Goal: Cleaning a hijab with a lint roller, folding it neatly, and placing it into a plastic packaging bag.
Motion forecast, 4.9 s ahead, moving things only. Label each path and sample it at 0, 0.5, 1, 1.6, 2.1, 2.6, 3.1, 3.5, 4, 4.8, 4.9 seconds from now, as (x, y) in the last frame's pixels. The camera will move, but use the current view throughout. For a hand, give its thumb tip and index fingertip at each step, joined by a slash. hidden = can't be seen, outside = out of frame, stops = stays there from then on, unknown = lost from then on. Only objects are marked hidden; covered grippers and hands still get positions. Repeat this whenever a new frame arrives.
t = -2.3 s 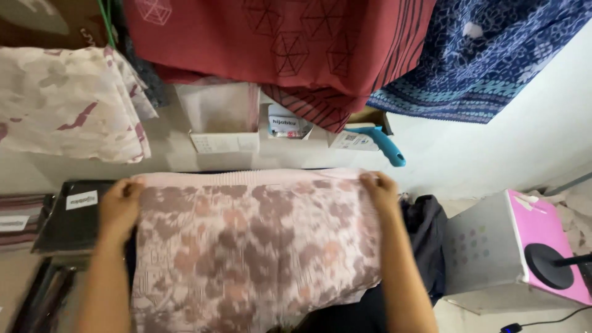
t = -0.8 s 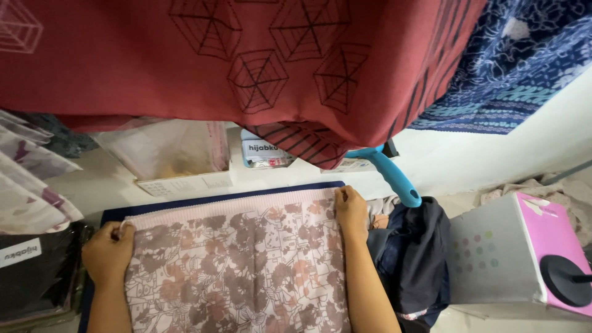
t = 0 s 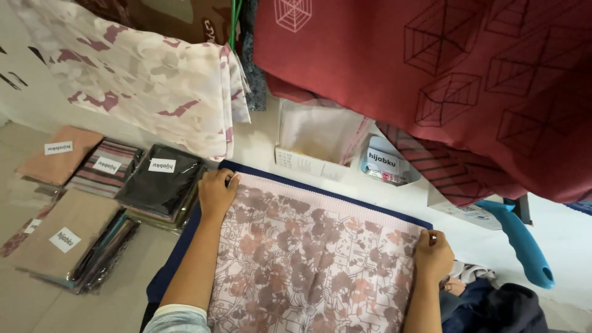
pink floral hijab: (313, 270) (308, 273) (312, 310) hidden outside (305, 281) (307, 270) (297, 267) (298, 290) stops
blue lint roller: (504, 215) (504, 215) (504, 215) (504, 215) (504, 215) (504, 215) (504, 215) (504, 215) (504, 215) (313, 304) (294, 291)
left hand: (238, 178)/(231, 179) (237, 174)/(231, 174) (201, 190)/(190, 181) unknown
right hand: (426, 232)/(428, 237) (426, 232)/(430, 234) (526, 302)/(518, 299) unknown

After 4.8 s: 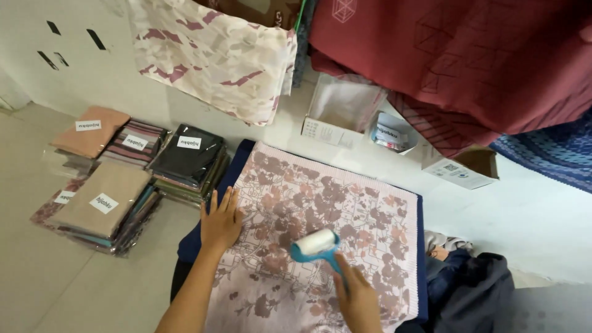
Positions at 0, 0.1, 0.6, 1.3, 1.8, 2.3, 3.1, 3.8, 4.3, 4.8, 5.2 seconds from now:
blue lint roller: (326, 254) (311, 240) (266, 160) (322, 189) (335, 248) (359, 219) (388, 298) (395, 257) (419, 236) (421, 245) (450, 293)
right hand: (337, 276)/(340, 252) (318, 258)/(317, 239) (271, 173)/(270, 161) (320, 208)/(324, 192) (331, 273)/(338, 251) (355, 236)/(361, 220) (387, 326)/(394, 302) (391, 281)/(402, 263) (415, 257)/(424, 240) (418, 267)/(427, 250) (451, 323)/(461, 302)

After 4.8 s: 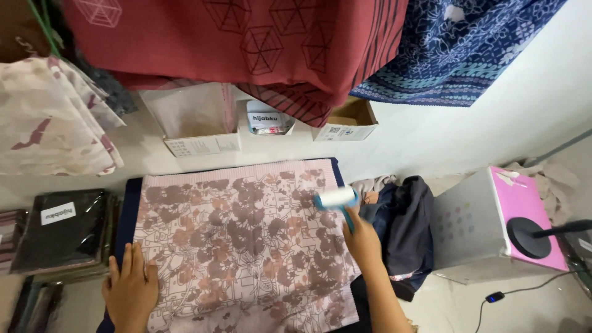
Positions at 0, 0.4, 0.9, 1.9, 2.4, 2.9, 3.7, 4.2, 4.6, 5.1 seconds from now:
pink floral hijab: (242, 254) (242, 254) (242, 254) (249, 248) (237, 261) (245, 294) (252, 292) (250, 298) (243, 292) (243, 236)
blue lint roller: (341, 207) (371, 241) (361, 117) (354, 124) stops
left hand: (151, 267)/(135, 246) (154, 262)/(139, 243) (152, 264)/(136, 245) (150, 191)/(141, 182) (124, 213)/(116, 203) (115, 327)/(124, 316) (148, 252)/(144, 235) (142, 252)/(140, 251) (66, 252)/(75, 247) (147, 176)/(141, 179)
right hand: (346, 227)/(349, 208) (381, 267)/(383, 244) (367, 131)/(369, 113) (322, 174)/(324, 164) (343, 179)/(347, 172) (373, 282)/(361, 277) (344, 224)/(344, 209) (347, 219)/(347, 218) (390, 188)/(388, 192) (332, 159)/(333, 158)

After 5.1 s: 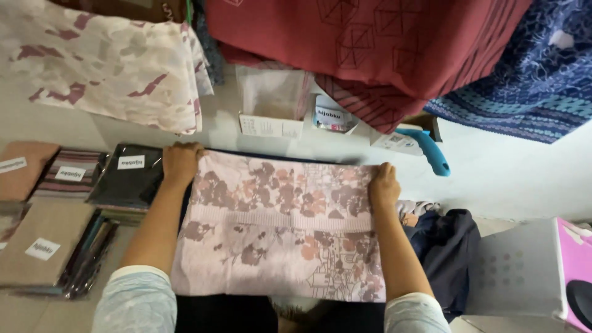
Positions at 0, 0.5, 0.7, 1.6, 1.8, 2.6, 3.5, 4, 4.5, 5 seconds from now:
pink floral hijab: (282, 227) (287, 225) (287, 225) (286, 228) (287, 226) (286, 226) (281, 209) (286, 197) stops
left hand: (206, 152)/(200, 153) (260, 193)/(260, 174) (237, 185)/(239, 169) (170, 277)/(163, 276) (179, 285)/(170, 283) (174, 295)/(168, 298) (174, 191)/(169, 191) (202, 162)/(199, 163) (203, 167)/(194, 171) (274, 204)/(277, 188)
right hand: (381, 172)/(382, 171) (297, 196)/(299, 179) (333, 191)/(339, 175) (401, 288)/(403, 295) (390, 293)/(396, 291) (388, 307)/(394, 279) (403, 221)/(406, 217) (377, 179)/(380, 185) (374, 184)/(381, 184) (295, 204)/(297, 186)

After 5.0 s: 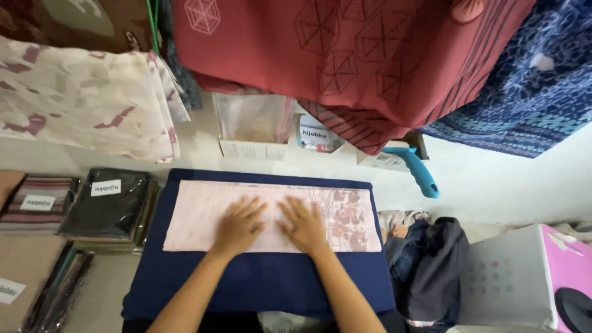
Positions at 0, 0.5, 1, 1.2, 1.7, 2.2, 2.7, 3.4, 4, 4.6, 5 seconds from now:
blue lint roller: (408, 156) (408, 156) (399, 142) (427, 158) (233, 207) (305, 220) (273, 205) (369, 231) (358, 245) (362, 214) (395, 240)
left hand: (262, 222)/(264, 204) (206, 208)/(196, 188) (203, 208)/(193, 189) (203, 208)/(192, 187) (193, 206)/(196, 187) (194, 206)/(197, 187) (194, 208)/(196, 188) (194, 208)/(193, 188) (194, 210)/(191, 188) (192, 209)/(189, 188) (187, 206)/(178, 186)
right hand: (283, 221)/(285, 201) (367, 201)/(371, 188) (402, 151)/(411, 138) (421, 195)/(434, 172) (242, 219)/(239, 205) (325, 231)/(315, 217) (284, 216)/(280, 202) (383, 243)/(374, 228) (363, 264)/(365, 242) (363, 232)/(366, 215) (401, 264)/(408, 241)

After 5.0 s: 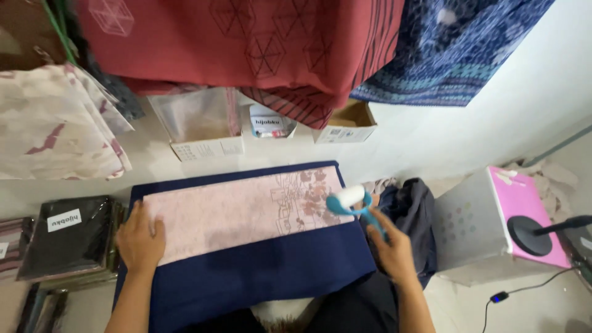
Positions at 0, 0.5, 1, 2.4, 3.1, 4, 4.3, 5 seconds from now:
pink floral hijab: (248, 213) (255, 212) (245, 212) (293, 199) stops
blue lint roller: (360, 209) (362, 123) (356, 128) stops
left hand: (159, 220)/(146, 203) (165, 226)/(154, 229) (155, 229)/(151, 208) (289, 196)/(289, 181) (285, 207)/(270, 185) (261, 199)/(261, 188) (268, 201)/(258, 185) (270, 205)/(256, 185)
right hand: (370, 230)/(373, 208) (365, 132)/(368, 122) (254, 240)/(248, 197) (329, 191)/(327, 183) (306, 194)/(311, 180) (325, 173)/(330, 175) (326, 178)/(330, 180) (331, 191)/(331, 172)

